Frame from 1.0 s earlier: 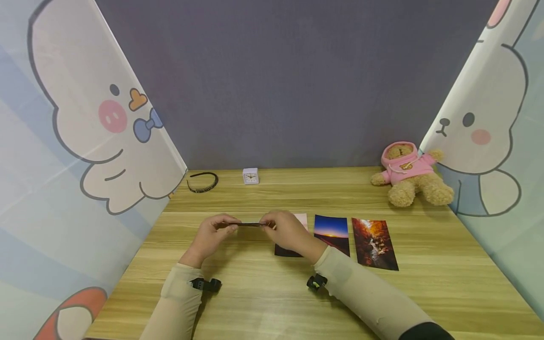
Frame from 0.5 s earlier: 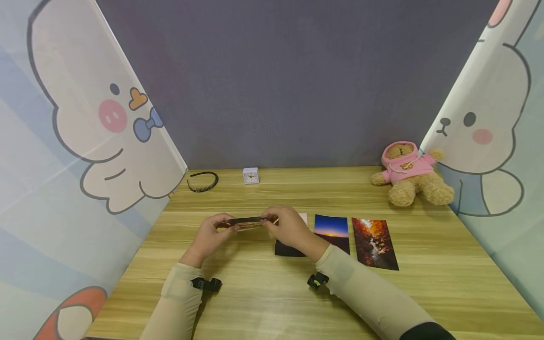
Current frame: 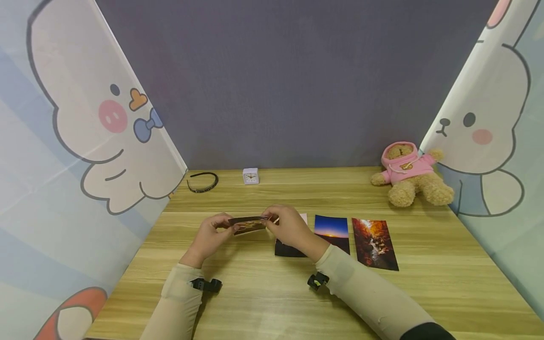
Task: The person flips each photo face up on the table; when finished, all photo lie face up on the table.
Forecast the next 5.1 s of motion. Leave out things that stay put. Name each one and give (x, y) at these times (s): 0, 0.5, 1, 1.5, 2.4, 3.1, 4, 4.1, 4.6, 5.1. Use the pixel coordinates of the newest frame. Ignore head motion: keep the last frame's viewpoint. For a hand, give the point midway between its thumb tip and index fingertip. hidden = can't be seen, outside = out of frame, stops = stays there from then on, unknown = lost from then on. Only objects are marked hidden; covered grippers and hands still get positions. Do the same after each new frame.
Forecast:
ramen bowl photo: (247, 225) (248, 223) (248, 223) (248, 224) (249, 224) (251, 214) (253, 212) (254, 213) (254, 223) (253, 231)
right hand: (258, 225) (260, 225) (261, 219) (261, 218) (263, 220) (266, 218) (272, 210) (273, 207) (272, 205) (267, 211)

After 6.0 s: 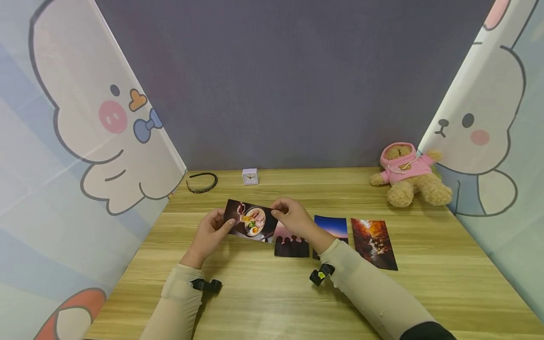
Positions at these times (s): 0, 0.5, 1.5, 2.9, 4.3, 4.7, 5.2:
ramen bowl photo: (251, 221) (247, 211) (248, 200) (249, 200) (252, 208) (252, 214) (253, 223)
right hand: (269, 214) (270, 214) (265, 221) (266, 217) (265, 215) (265, 220) (265, 230)

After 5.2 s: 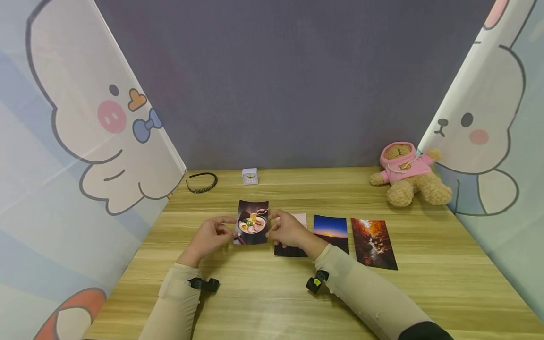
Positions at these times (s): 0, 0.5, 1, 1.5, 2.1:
ramen bowl photo: (252, 223) (251, 231) stops
left hand: (232, 232) (233, 241) (230, 243) stops

